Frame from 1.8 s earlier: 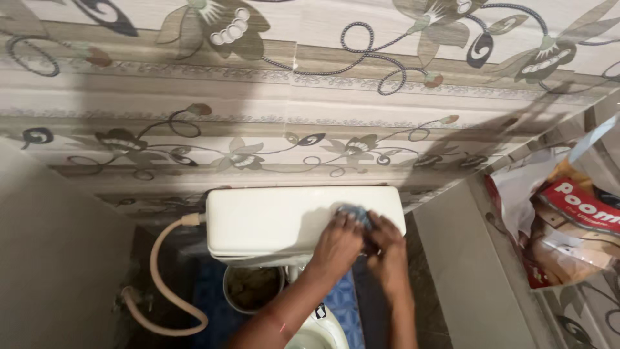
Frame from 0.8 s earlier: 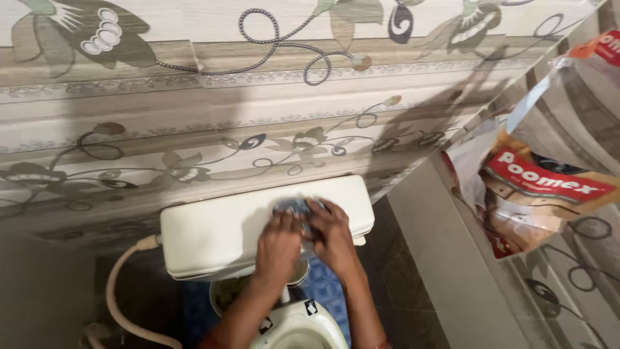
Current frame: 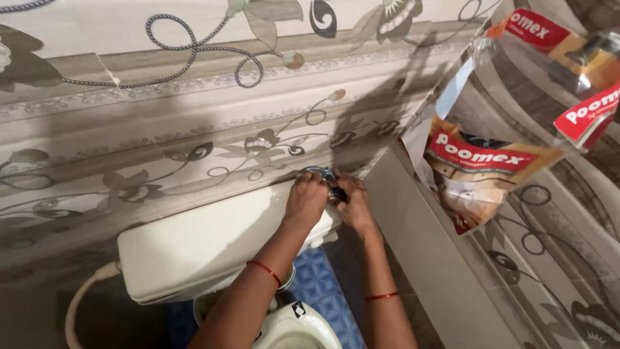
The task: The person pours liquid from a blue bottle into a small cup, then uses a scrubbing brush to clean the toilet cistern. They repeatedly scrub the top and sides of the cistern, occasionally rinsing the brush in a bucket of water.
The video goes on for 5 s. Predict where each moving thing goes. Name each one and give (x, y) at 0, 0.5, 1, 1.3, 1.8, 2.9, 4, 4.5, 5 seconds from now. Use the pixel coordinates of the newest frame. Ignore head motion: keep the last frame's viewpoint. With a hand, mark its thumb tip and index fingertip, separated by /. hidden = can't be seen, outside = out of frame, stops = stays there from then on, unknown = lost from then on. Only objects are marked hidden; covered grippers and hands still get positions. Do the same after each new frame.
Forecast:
blue scrubbing brush: (322, 178) (318, 181) (301, 206) (285, 206) (248, 209) (183, 219) (157, 233) (143, 233) (158, 241)
left hand: (323, 198)/(322, 192) (320, 198)/(317, 194) (302, 228)/(301, 213) (291, 224)/(288, 212) (256, 230)/(252, 220) (190, 245)/(176, 223) (165, 263)/(146, 242) (149, 260)/(128, 240) (167, 269)/(149, 247)
right hand: (334, 199)/(332, 183) (329, 200)/(328, 185) (323, 228)/(312, 210) (310, 230)/(297, 208) (271, 228)/(257, 215) (203, 238)/(181, 222) (174, 259)/(150, 238) (153, 256)/(133, 239) (172, 265)/(152, 245)

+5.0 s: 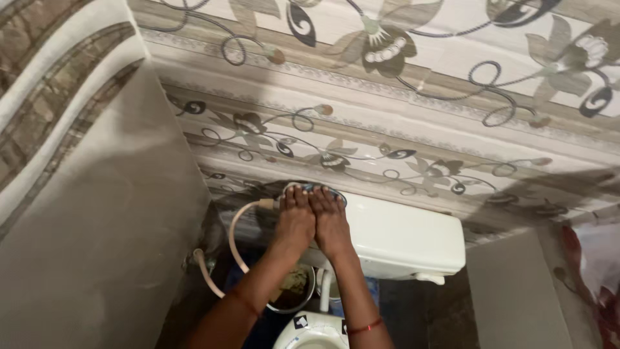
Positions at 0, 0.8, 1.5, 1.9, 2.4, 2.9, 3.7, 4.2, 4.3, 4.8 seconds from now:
blue scrubbing brush: (316, 194) (375, 231) (414, 231) (425, 247) (439, 250) (447, 240) (452, 242) (444, 252) (444, 242) (409, 232)
left hand: (308, 219)/(305, 194) (361, 252)/(363, 225) (400, 253)/(402, 228) (407, 264)/(412, 239) (420, 265)/(425, 241) (429, 256)/(433, 233) (440, 264)/(445, 237) (429, 271)/(433, 244) (428, 262)/(431, 236) (397, 255)/(397, 230)
right hand: (317, 218)/(311, 195) (371, 253)/(370, 227) (412, 252)/(412, 229) (420, 265)/(422, 242) (432, 269)/(434, 246) (443, 261)/(445, 239) (450, 272)/(452, 246) (445, 278)/(443, 254) (444, 264)/(443, 244) (407, 257)/(405, 237)

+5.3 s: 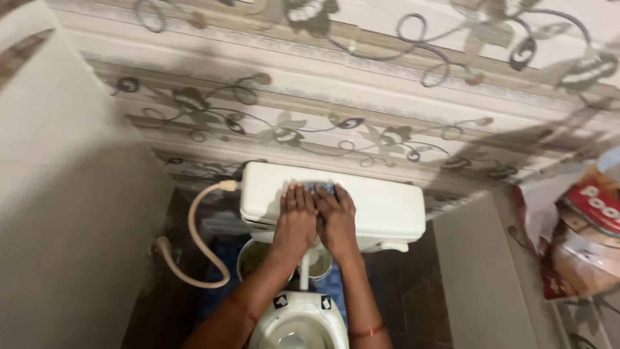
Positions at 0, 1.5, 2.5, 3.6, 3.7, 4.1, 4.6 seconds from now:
blue scrubbing brush: (316, 190) (258, 196) (318, 221) (387, 237) (366, 235) (257, 207) (390, 211)
left hand: (311, 215)/(304, 190) (251, 226)/(238, 197) (304, 239)/(309, 223) (371, 252)/(376, 242) (353, 250)/(359, 240) (248, 228)/(254, 211) (380, 223)/(382, 207)
right hand: (320, 215)/(314, 197) (253, 223)/(244, 201) (317, 244)/(314, 227) (385, 256)/(390, 243) (369, 251)/(377, 235) (263, 234)/(263, 217) (393, 238)/(392, 215)

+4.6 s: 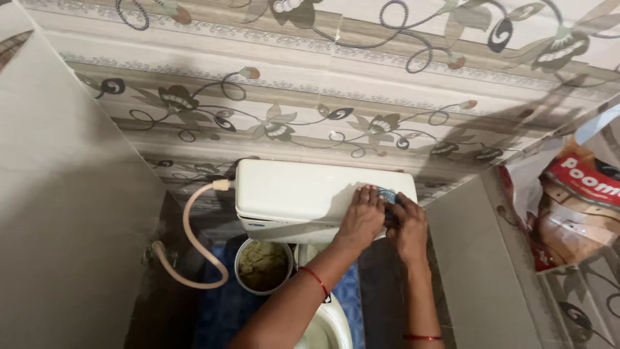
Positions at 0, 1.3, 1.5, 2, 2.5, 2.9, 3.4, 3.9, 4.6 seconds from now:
blue scrubbing brush: (384, 198) (287, 166) (249, 166) (382, 186) (386, 208) (345, 209) (346, 199) (338, 215) (327, 222)
left hand: (375, 211)/(375, 195) (276, 183)/(276, 173) (246, 184)/(244, 170) (374, 198)/(376, 186) (375, 220)/(378, 206) (331, 227)/(337, 205) (336, 221)/(339, 198) (306, 266)/(310, 236) (260, 265)/(259, 250)
right hand: (389, 224)/(386, 202) (295, 181)/(288, 170) (258, 187)/(254, 170) (387, 208)/(386, 189) (388, 237)/(390, 213) (349, 237)/(351, 216) (345, 230)/(350, 208) (342, 231)/(343, 216) (331, 233)/(322, 221)

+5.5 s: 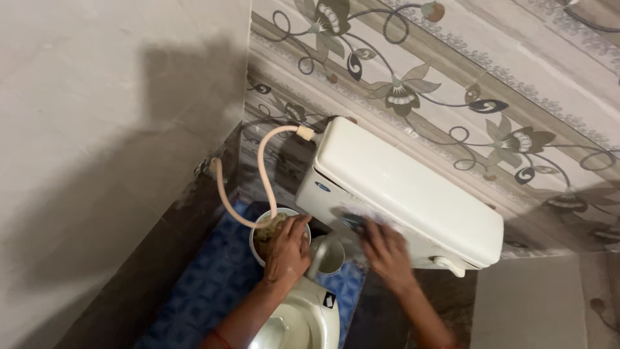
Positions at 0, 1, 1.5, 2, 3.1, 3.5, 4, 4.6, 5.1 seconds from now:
blue scrubbing brush: (360, 224) (324, 194) (344, 215) (355, 228) (356, 241) (389, 262) (386, 257) (357, 250) (351, 249)
left hand: (304, 239)/(308, 216) (304, 249)/(307, 220) (302, 248)/(306, 225) (307, 241)/(306, 215) (279, 243)/(261, 216) (361, 289)/(374, 273) (341, 264)/(344, 252) (347, 249)/(342, 256) (352, 249)/(332, 240)
right hand: (370, 242)/(361, 226) (331, 219)/(324, 200) (352, 235)/(341, 219) (360, 247)/(354, 233) (345, 242)/(374, 249) (377, 260)/(402, 275) (369, 257)/(400, 274) (371, 258)/(379, 263) (378, 263)/(373, 269)

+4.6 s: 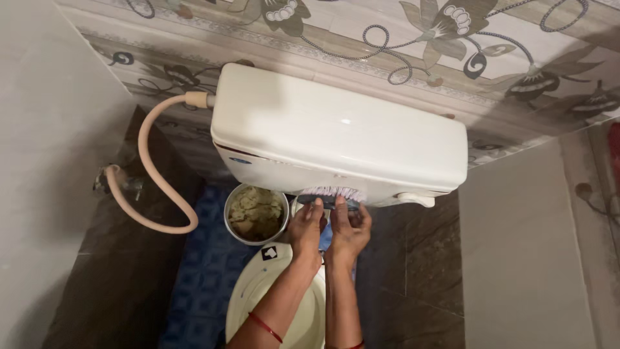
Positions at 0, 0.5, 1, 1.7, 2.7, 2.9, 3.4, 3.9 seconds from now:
blue scrubbing brush: (329, 200) (322, 202) (325, 199) (340, 199) (364, 208) (366, 214) (375, 224) (386, 222)
left hand: (319, 202)/(317, 211) (319, 201)/(300, 198) (325, 194)/(307, 195) (338, 199)/(317, 196) (362, 209)/(352, 209) (367, 213)/(353, 213) (375, 224)/(361, 226) (384, 224)/(369, 222)
right hand: (344, 203)/(356, 205) (354, 206)/(352, 213) (354, 202)/(349, 203) (372, 205)/(365, 209) (391, 218)/(383, 221) (391, 220)/(383, 220) (401, 229)/(392, 229) (410, 232)/(401, 234)

